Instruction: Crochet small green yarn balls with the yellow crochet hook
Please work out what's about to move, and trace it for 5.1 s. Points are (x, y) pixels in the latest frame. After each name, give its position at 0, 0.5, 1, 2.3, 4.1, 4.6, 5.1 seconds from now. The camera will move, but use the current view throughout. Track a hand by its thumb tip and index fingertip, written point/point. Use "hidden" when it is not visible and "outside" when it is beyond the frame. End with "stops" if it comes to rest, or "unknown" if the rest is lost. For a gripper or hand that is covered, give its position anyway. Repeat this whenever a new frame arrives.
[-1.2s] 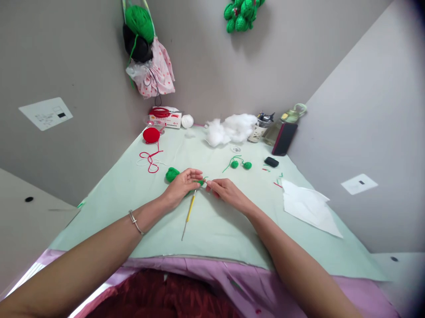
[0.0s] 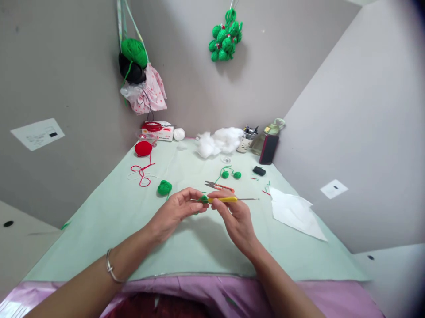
yellow crochet hook: (226, 200) (231, 229) (248, 224) (250, 250) (311, 231) (287, 224) (245, 227)
green yarn ball: (164, 188) (164, 188) (164, 188) (164, 188) (164, 188) (164, 191) (177, 203)
small green crochet piece: (205, 199) (200, 217) (214, 220) (213, 225) (293, 216) (271, 219) (225, 234)
left hand: (206, 203)/(203, 198) (215, 222)/(208, 219) (216, 217)/(207, 222) (217, 220)/(210, 218) (143, 180)/(139, 180) (160, 191)/(169, 189) (169, 198)/(179, 190)
right hand: (214, 200)/(207, 199) (210, 222)/(207, 218) (227, 217)/(222, 213) (228, 233)/(220, 227) (291, 212)/(298, 214) (271, 213)/(273, 215) (227, 229)/(230, 230)

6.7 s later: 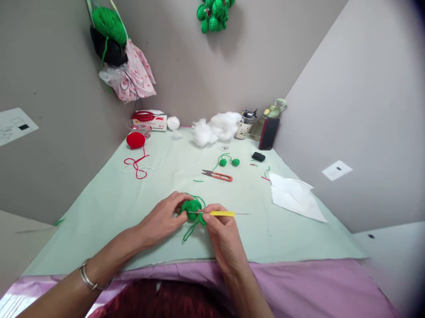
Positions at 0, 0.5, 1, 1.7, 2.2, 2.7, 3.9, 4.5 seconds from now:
yellow crochet hook: (222, 214) (225, 216) (229, 217) (226, 218) (226, 219) (235, 216) (243, 216) (248, 220)
green yarn ball: (192, 209) (185, 210) (179, 189) (141, 183) (156, 172) (178, 153) stops
small green crochet piece: (203, 219) (207, 222) (211, 224) (208, 226) (209, 226) (216, 222) (220, 212) (220, 215)
left hand: (188, 212)/(195, 204) (182, 213)/(175, 211) (174, 189)/(182, 189) (154, 148)/(157, 151) (152, 166)/(152, 162) (167, 168)/(168, 159) (222, 209)/(222, 203) (222, 214)/(223, 200)
right hand: (203, 213)/(206, 212) (208, 216)/(210, 216) (211, 217)/(213, 218) (208, 218)/(211, 220) (209, 220)/(211, 221) (216, 215)/(219, 216) (225, 209)/(227, 208) (223, 212)/(226, 212)

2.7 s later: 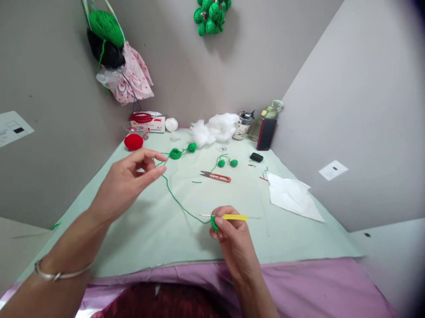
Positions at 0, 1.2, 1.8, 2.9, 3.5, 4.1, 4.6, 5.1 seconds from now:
yellow crochet hook: (234, 217) (241, 217) (246, 221) (246, 220) (247, 222) (252, 215) (255, 248) (234, 264)
small green crochet piece: (214, 223) (218, 213) (218, 217) (211, 215) (213, 219) (215, 221) (211, 220) (217, 219)
left hand: (165, 170)/(166, 161) (220, 211)/(221, 205) (221, 216)/(221, 202) (212, 210)/(213, 198) (215, 217)/(206, 187) (215, 216)/(211, 191) (211, 212)/(202, 185) (215, 215)/(211, 195)
right hand: (215, 217)/(218, 218) (223, 211)/(225, 209) (221, 213)/(225, 213) (228, 211)/(221, 212) (227, 217)/(220, 214) (236, 210)/(226, 213) (228, 230)/(218, 227) (222, 228)/(211, 222)

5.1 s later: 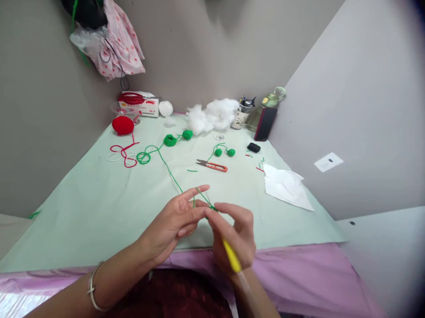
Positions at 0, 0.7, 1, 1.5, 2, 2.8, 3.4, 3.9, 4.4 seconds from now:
yellow crochet hook: (230, 254) (261, 211) (252, 211) (259, 211) (229, 246) (249, 215) (258, 205) (262, 218) (257, 206)
small green crochet piece: (213, 208) (208, 204) (212, 206) (210, 208) (212, 205) (214, 209) (210, 206) (207, 205) (204, 204)
left hand: (211, 204)/(208, 184) (213, 198)/(215, 185) (215, 202)/(216, 188) (212, 202)/(214, 189) (213, 202)/(214, 188) (216, 202)/(215, 188) (210, 198)/(214, 190) (211, 197)/(214, 186) (207, 194)/(210, 182)
right hand: (218, 217)/(208, 212) (234, 203)/(224, 203) (227, 202)/(220, 203) (237, 205)/(225, 206) (219, 216)/(209, 210) (227, 202)/(219, 204) (240, 201)/(226, 202) (232, 208)/(222, 205) (235, 201)/(224, 204)

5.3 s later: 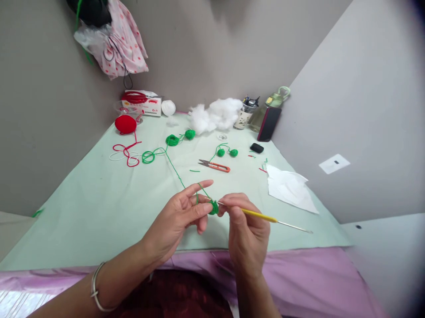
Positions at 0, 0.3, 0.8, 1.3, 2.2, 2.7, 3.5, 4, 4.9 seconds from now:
yellow crochet hook: (257, 215) (256, 203) (255, 206) (269, 233) (273, 215) (261, 207) (228, 257) (255, 225) (260, 207)
right hand: (230, 205)/(223, 204) (243, 199)/(234, 203) (238, 201)/(228, 203) (237, 219)/(227, 214) (242, 207)/(232, 205) (246, 202)/(233, 205) (220, 223)/(211, 214) (225, 212)/(216, 208) (245, 203)/(232, 206)

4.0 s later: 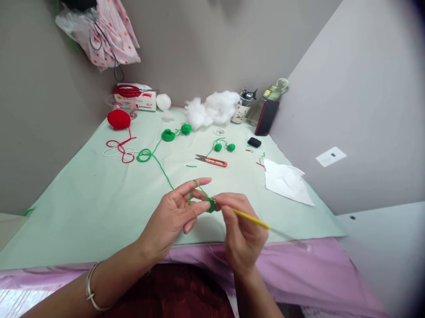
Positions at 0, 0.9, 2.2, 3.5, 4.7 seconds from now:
yellow crochet hook: (250, 217) (255, 199) (227, 237) (256, 236) (247, 209)
right hand: (220, 206)/(210, 202) (240, 197)/(227, 200) (220, 208)/(212, 201) (228, 218)/(216, 209) (226, 199)/(217, 199)

